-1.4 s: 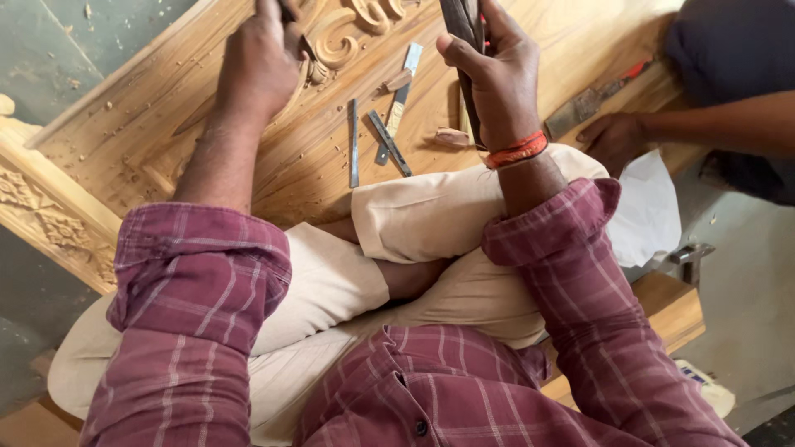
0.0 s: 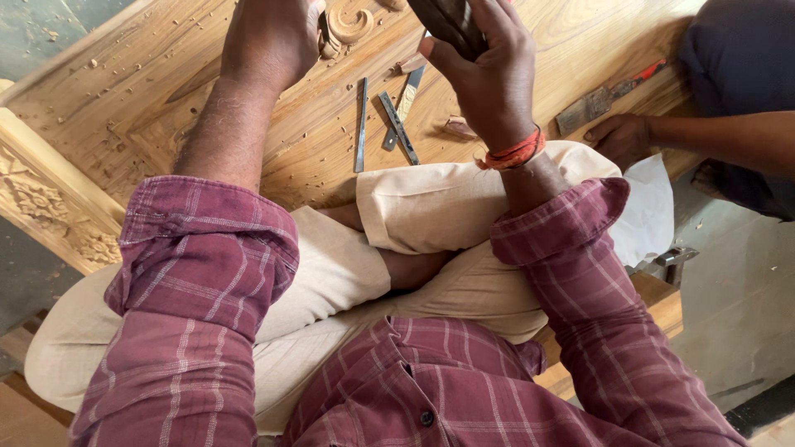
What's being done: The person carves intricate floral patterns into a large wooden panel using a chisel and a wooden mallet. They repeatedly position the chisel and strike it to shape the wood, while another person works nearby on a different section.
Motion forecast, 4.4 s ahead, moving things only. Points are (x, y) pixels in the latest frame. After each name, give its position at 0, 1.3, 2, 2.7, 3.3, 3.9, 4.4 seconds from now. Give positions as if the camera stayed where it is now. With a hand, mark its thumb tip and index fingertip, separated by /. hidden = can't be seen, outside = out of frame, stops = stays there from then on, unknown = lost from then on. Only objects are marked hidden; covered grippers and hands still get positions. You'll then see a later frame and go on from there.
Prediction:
dark wooden mallet: (447, 19) (455, 21) (409, 40) (424, 50) (381, 56) (396, 58) (555, 44)
thin dark chisel: (324, 25) (323, 38) (331, 25) (352, 20) hidden hidden hidden
left hand: (300, 17)/(297, 13) (322, 13)/(317, 9) (314, 29)/(320, 11) (331, 26)/(332, 26) (337, 45)/(348, 35) (335, 43)/(352, 44) (319, 97)/(316, 89)
right hand: (425, 43)/outside (428, 44)/(453, 7) (407, 102)/(454, 19) (391, 138)/(460, 64) (375, 166)/(433, 86) (383, 160)/(444, 84) (529, 53)/(547, 17)

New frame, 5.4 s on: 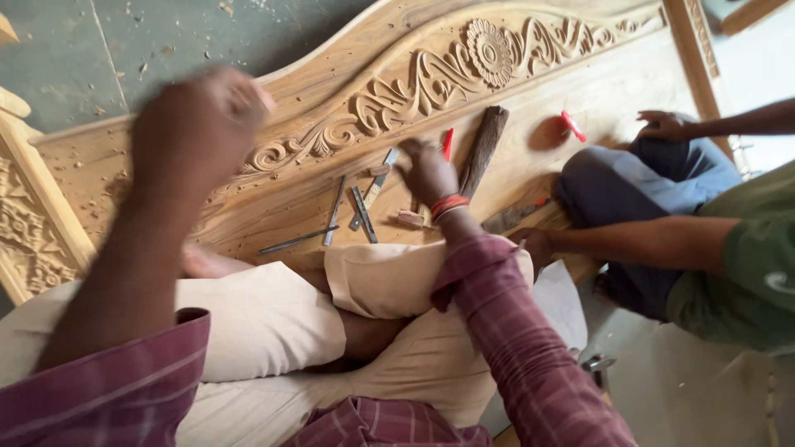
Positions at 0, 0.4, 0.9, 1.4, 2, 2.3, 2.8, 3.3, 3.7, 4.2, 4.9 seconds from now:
small folded sandpaper piece: (379, 170) (353, 170) (304, 161) (308, 155) (320, 140) (323, 139) (326, 142) (321, 155) (320, 156) (368, 148) (434, 138)
left hand: (261, 114)/(248, 117) (116, 16)/(141, 34) (133, 41)/(143, 40) (136, 32)/(163, 42) (156, 28)/(175, 37) (161, 33)/(183, 45) (167, 27)/(188, 39) (179, 44)/(195, 47) (193, 66)/(203, 55) (224, 73)/(222, 64) (241, 163)/(238, 158)
right hand: (402, 166)/(409, 147) (353, 169)/(358, 160) (315, 162)/(306, 160) (321, 165)/(308, 157) (325, 145)/(317, 145) (323, 142)/(321, 147) (329, 153)/(327, 152) (333, 157)/(328, 156) (336, 153)/(332, 152) (382, 144)/(377, 140) (438, 138)/(437, 139)

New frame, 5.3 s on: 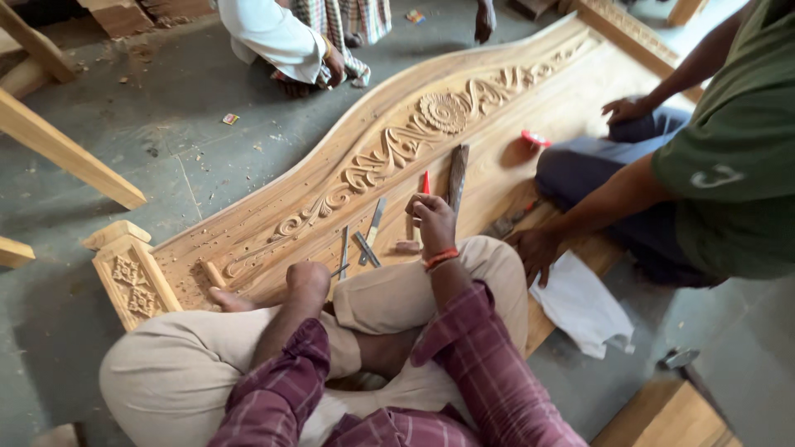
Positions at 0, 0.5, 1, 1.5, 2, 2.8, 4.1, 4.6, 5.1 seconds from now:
thin dark chisel: (339, 269) (354, 278) (369, 287) (357, 284) stops
small folded sandpaper piece: (410, 223) (418, 186) (408, 246) (375, 236) (354, 224) (352, 227) (334, 237) (333, 241) (331, 244)
left hand: (320, 283)/(318, 283) (331, 274)/(329, 273) (361, 304)/(353, 304) (201, 198)/(199, 194) (183, 195)/(182, 190) (185, 195)/(183, 194) (181, 192)/(182, 195) (178, 186)/(180, 192) (162, 195)/(168, 196)
right hand: (417, 201)/(413, 197) (424, 196)/(420, 185) (415, 254)/(409, 249) (374, 233)/(376, 233) (353, 225)/(356, 225) (348, 224)/(351, 227) (338, 230)/(345, 235) stops

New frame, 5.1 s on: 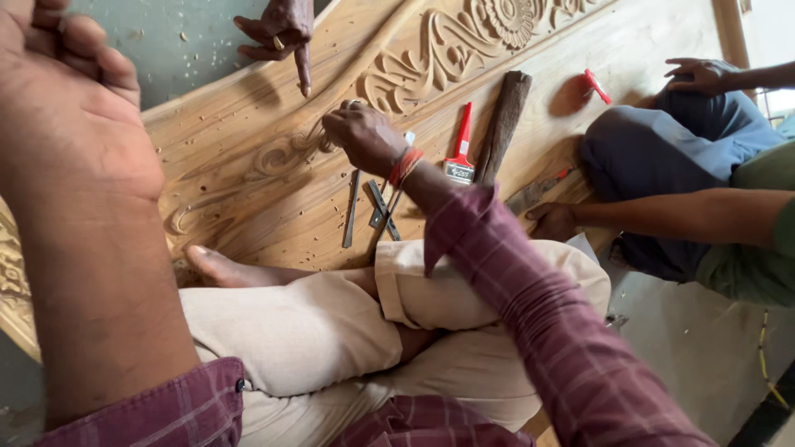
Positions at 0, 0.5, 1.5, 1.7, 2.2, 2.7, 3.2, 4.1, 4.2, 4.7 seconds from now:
dark wooden mallet: (502, 129) (502, 129) (502, 129) (502, 129) (502, 129) (502, 129) (502, 129) (502, 129) (502, 129) (501, 159)
flat steel chisel: (350, 209) (350, 209) (350, 209) (350, 209) (350, 209) (350, 209) (350, 209) (350, 209) (358, 194) (350, 202)
small folded sandpaper piece: (325, 137) (328, 132) (333, 122) (334, 124) (337, 131) (341, 137) (378, 166) (440, 215) stops
left hand: outside outside/(64, 7) outside/(83, 7) (86, 2)/(94, 25) (90, 0)/(105, 21) (91, 25)/(104, 28) outside (333, 206)/(314, 204) (336, 202)/(315, 198) (332, 201)/(321, 203)
right hand: (336, 123)/(344, 133) (346, 109)/(350, 120) (350, 121)/(353, 123) (343, 129)/(346, 130) (352, 104)/(356, 112) (346, 141)/(346, 141) (336, 132)/(339, 127) (469, 150)/(469, 144) (475, 166)/(481, 162) (445, 176)/(461, 177)

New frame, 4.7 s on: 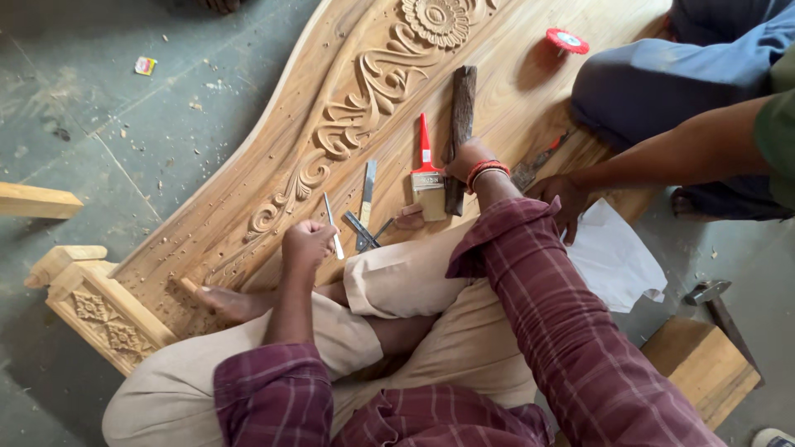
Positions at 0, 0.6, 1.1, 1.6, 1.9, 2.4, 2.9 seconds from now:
dark wooden mallet: (461, 137) (472, 132) (476, 132) (360, 115) (334, 108) (230, 108) (238, 129)
thin dark chisel: (380, 231) (378, 237) (339, 226) (289, 157) (268, 160) (277, 168) (274, 166)
flat steel chisel: (333, 226) (347, 224) (338, 235) (329, 245) stops
left hand: (336, 228)/(330, 232) (370, 243)/(359, 240) (347, 221)/(341, 218) (295, 164)/(286, 156) (277, 166)/(268, 162) (285, 173)/(266, 171) (281, 169)/(269, 169)
right hand: (441, 169)/(464, 163) (450, 162)/(474, 148) (466, 128)/(470, 145) (382, 161)/(396, 112) (371, 172)/(378, 116) (316, 161)/(289, 116) (271, 135)/(245, 119)

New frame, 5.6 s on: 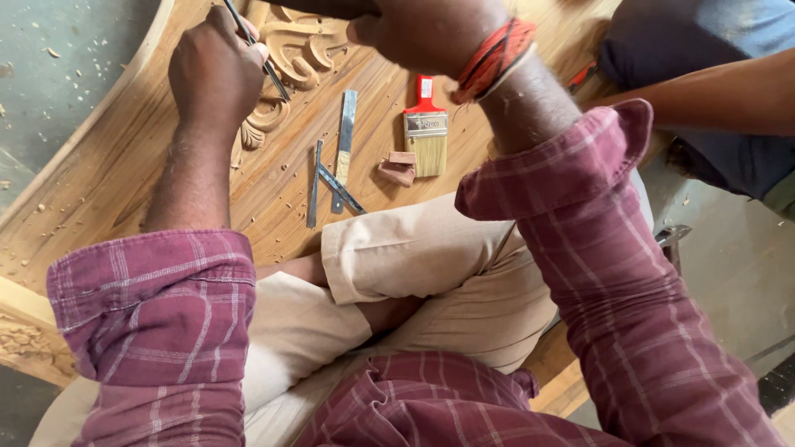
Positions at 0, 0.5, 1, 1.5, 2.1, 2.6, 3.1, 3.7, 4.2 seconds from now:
dark wooden mallet: (329, 6) (372, 10) (385, 33) (367, 43) (392, 54) (419, 60) (410, 66) (394, 66) (384, 76)
thin dark chisel: (257, 50) (267, 53) (281, 59) (286, 60) (292, 61) (280, 57) (283, 46) (309, 46) (313, 48)
left hand: (256, 44)/(243, 38) (268, 50)/(245, 27) (289, 62)/(252, 47) (281, 68)/(263, 52) (283, 76)/(288, 68) (272, 64)/(267, 48) (272, 78)/(271, 49) (279, 80)/(286, 59) (286, 78)/(293, 64)
right hand: (343, 34)/(358, 10) (364, 41)/(384, 17) (386, 76)/(392, 7) (391, 97)/(397, 16) (399, 117)/(424, 46) (409, 94)/(438, 27) (399, 95)/(428, 26) (378, 107)/(404, 41) (377, 124)/(402, 59)

